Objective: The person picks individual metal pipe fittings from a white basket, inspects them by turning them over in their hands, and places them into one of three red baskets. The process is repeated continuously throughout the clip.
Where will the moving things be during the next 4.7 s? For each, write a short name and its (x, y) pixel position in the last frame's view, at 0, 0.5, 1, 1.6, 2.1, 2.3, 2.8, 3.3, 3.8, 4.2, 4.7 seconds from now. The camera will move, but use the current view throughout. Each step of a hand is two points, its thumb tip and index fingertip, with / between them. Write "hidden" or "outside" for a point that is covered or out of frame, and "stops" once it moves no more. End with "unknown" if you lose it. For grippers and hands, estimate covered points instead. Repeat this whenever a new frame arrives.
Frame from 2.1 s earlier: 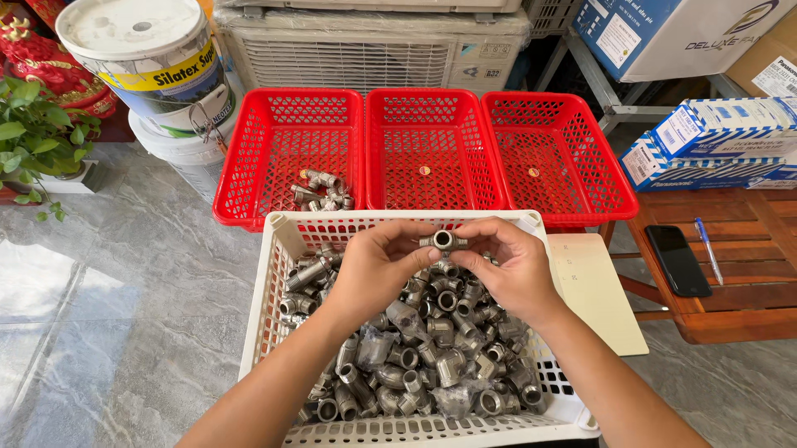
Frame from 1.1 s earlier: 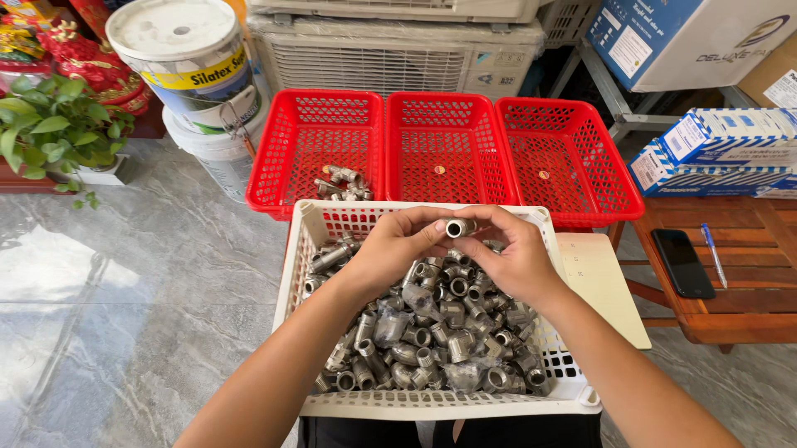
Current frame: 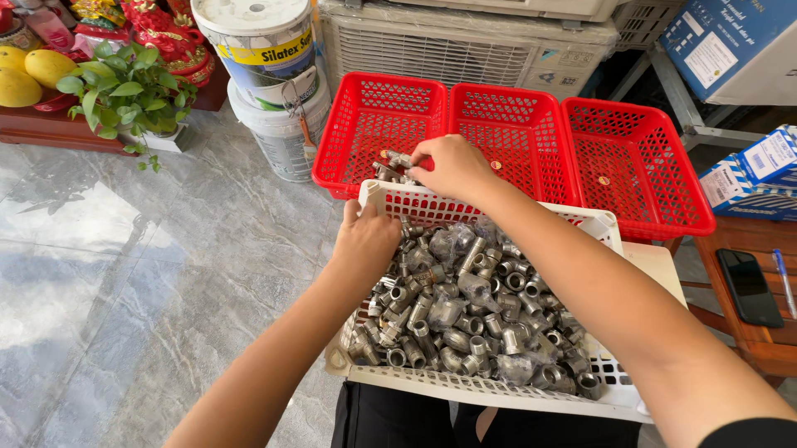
slim steel tee pipe fitting: hidden (516, 222) (519, 217) (524, 228) (528, 232) (528, 232) (539, 236) (543, 227) (539, 247) (541, 246) (526, 233)
left hand: (383, 246)/(387, 241) (506, 214)/(514, 212) (509, 210)/(511, 206) (523, 229)/(523, 213) (521, 236)/(522, 216) (521, 237)/(522, 217) (539, 247)/(535, 222) (522, 230)/(526, 216) (517, 239)/(531, 226) (538, 256)/(543, 233) (518, 249)/(523, 227)
right hand: (414, 176)/(415, 169) (528, 221)/(515, 226) (528, 231)/(530, 210) (531, 239)/(533, 219) (527, 246)/(537, 219) (526, 247)/(536, 219) (531, 245)/(542, 220) (539, 240)/(545, 220) (530, 255)/(541, 232) (527, 254)/(540, 230) (536, 244)/(547, 225)

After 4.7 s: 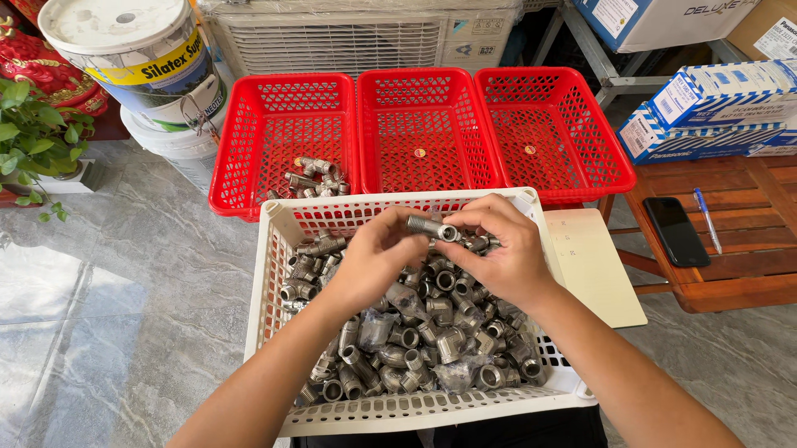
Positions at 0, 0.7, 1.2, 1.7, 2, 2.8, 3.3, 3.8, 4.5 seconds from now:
slim steel tee pipe fitting: (432, 229) (434, 227) (424, 224) (343, 169) (310, 172) hidden hidden hidden hidden
steel tee pipe fitting: hidden hidden hidden hidden hidden (394, 217) (446, 214) stops
left hand: (430, 246)/(433, 220) (434, 240)/(435, 219) (439, 233)/(435, 215) (313, 218)/(309, 191) (310, 264)/(310, 248) (396, 240)/(378, 204) (432, 216)/(434, 198) (439, 214)/(440, 197) (436, 224)/(442, 202)
right hand: (439, 240)/(447, 218) (444, 236)/(447, 209) (435, 236)/(438, 216) (345, 172)/(344, 151) (309, 177)/(313, 163) (450, 228)/(445, 214) (454, 214)/(444, 202) (454, 219)/(453, 196) (445, 231)/(452, 203)

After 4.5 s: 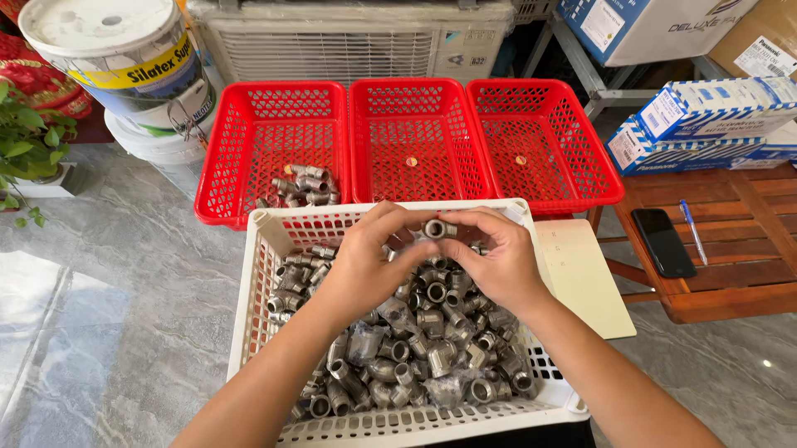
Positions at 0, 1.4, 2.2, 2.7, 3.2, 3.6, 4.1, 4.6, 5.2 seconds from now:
steel tee pipe fitting: (436, 230) (435, 231) (443, 229) (439, 236) (434, 231) (392, 215) (303, 179) hidden hidden
steel tee pipe fitting: hidden hidden hidden hidden hidden hidden hidden (317, 278) (425, 215)
left hand: (426, 237)/(432, 215) (412, 236)/(426, 228) (428, 243)/(423, 229) (436, 242)/(431, 225) (415, 239)/(421, 219) (391, 240)/(383, 211) (267, 290)/(277, 280) (299, 292)/(309, 282) (415, 219)/(413, 207)
right hand: (434, 244)/(443, 216) (435, 242)/(440, 218) (438, 244)/(448, 215) (435, 248)/(444, 222) (434, 250)/(441, 221) (404, 223)/(408, 201) (306, 181)/(305, 175) (395, 230)/(384, 212) (445, 214)/(440, 213)

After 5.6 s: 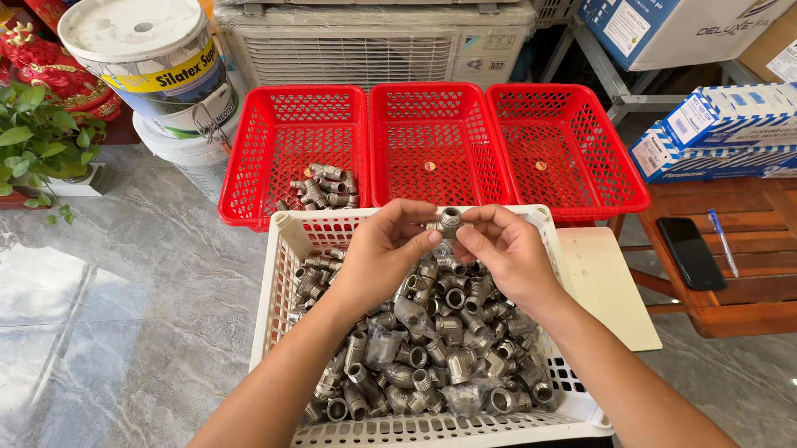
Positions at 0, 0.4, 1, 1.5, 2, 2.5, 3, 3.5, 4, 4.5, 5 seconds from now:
steel tee pipe fitting: (448, 223) (447, 233) (450, 229) (449, 234) (450, 235) (451, 226) (451, 228) (454, 237) (453, 239) (452, 232) (443, 228)
left hand: (441, 235)/(439, 218) (436, 226)/(437, 217) (438, 229)/(445, 209) (449, 246)/(453, 219) (450, 245)/(452, 220) (442, 236)/(442, 215) (439, 230)/(443, 216) (443, 238)/(451, 215) (450, 244)/(452, 217) (452, 248)/(450, 221) (430, 224)/(435, 206)
right hand: (460, 230)/(458, 220) (465, 228)/(459, 219) (446, 250)/(454, 225) (449, 242)/(456, 218) (446, 245)/(448, 218) (452, 243)/(453, 220) (458, 235)/(458, 214) (459, 245)/(452, 216) (453, 260)/(456, 223) (454, 247)/(466, 219) (449, 242)/(455, 216)

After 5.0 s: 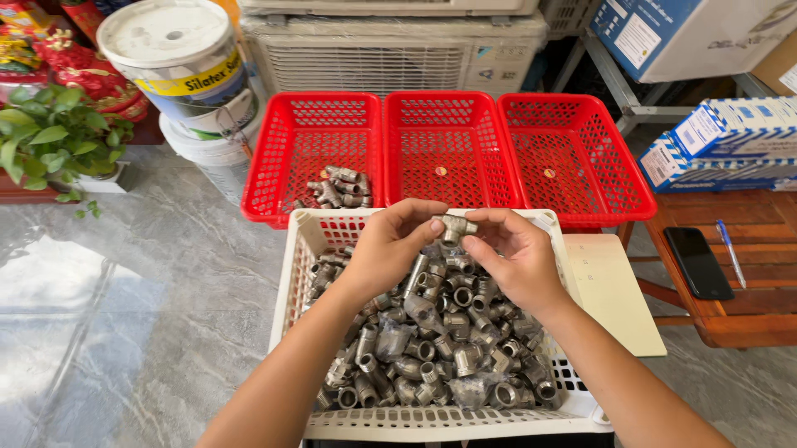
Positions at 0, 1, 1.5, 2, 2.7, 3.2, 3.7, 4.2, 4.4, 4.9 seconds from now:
dull steel tee pipe fitting: hidden hidden (375, 313) (466, 224) (471, 231) (472, 226) (473, 232) (477, 241) stops
left hand: (442, 222)/(447, 206) (326, 329)/(347, 309) (368, 324)/(363, 311) (443, 216)/(449, 218) (452, 230)/(457, 224) (462, 237)/(458, 219) (462, 244)/(458, 220) (468, 247)/(467, 227) (464, 239)/(468, 223) (470, 247)/(466, 229)
right hand: (459, 240)/(466, 215) (367, 192)/(363, 179) (469, 275)/(459, 260) (482, 227)/(479, 213) (474, 242)/(471, 220) (479, 240)/(482, 215) (474, 245)/(481, 217) (467, 252)/(479, 225) (460, 258)/(472, 221) (465, 252)/(476, 226)

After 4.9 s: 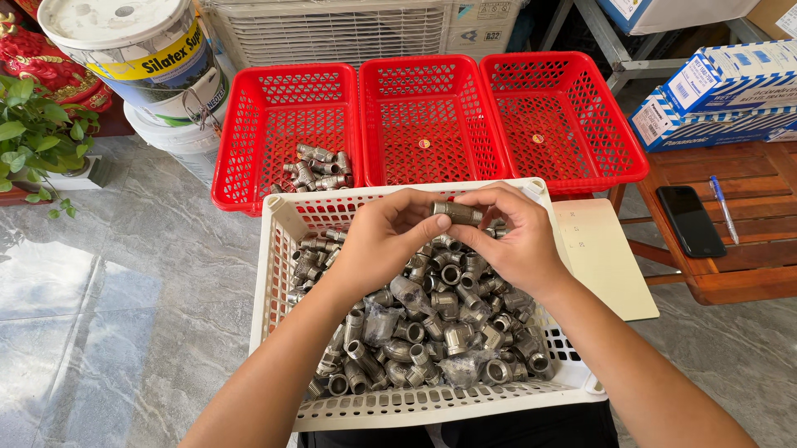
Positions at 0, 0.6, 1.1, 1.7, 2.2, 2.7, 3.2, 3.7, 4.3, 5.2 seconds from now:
dull steel tee pipe fitting: (457, 213) (447, 213) (451, 209) (446, 205) (358, 167) (312, 178) (321, 173) stops
metal tee fitting with grey cap: hidden hidden hidden hidden hidden hidden (375, 241) (452, 214) (449, 209) (458, 221)
left hand: (450, 223)/(446, 203) (454, 231)/(448, 193) (433, 204)/(439, 198) (439, 215)/(439, 193) (344, 192)/(339, 170) (335, 301)/(347, 285) (356, 265)/(358, 243) (440, 235)/(431, 208) (441, 223)/(436, 203) (453, 236)/(447, 206)
right hand: (446, 228)/(456, 199) (451, 226)/(460, 199) (454, 216)/(456, 195) (449, 221)/(455, 192) (369, 185)/(372, 161) (333, 175)/(329, 169) (456, 240)/(450, 230) (468, 214)/(466, 202) (463, 223)/(468, 201) (454, 237)/(466, 206)

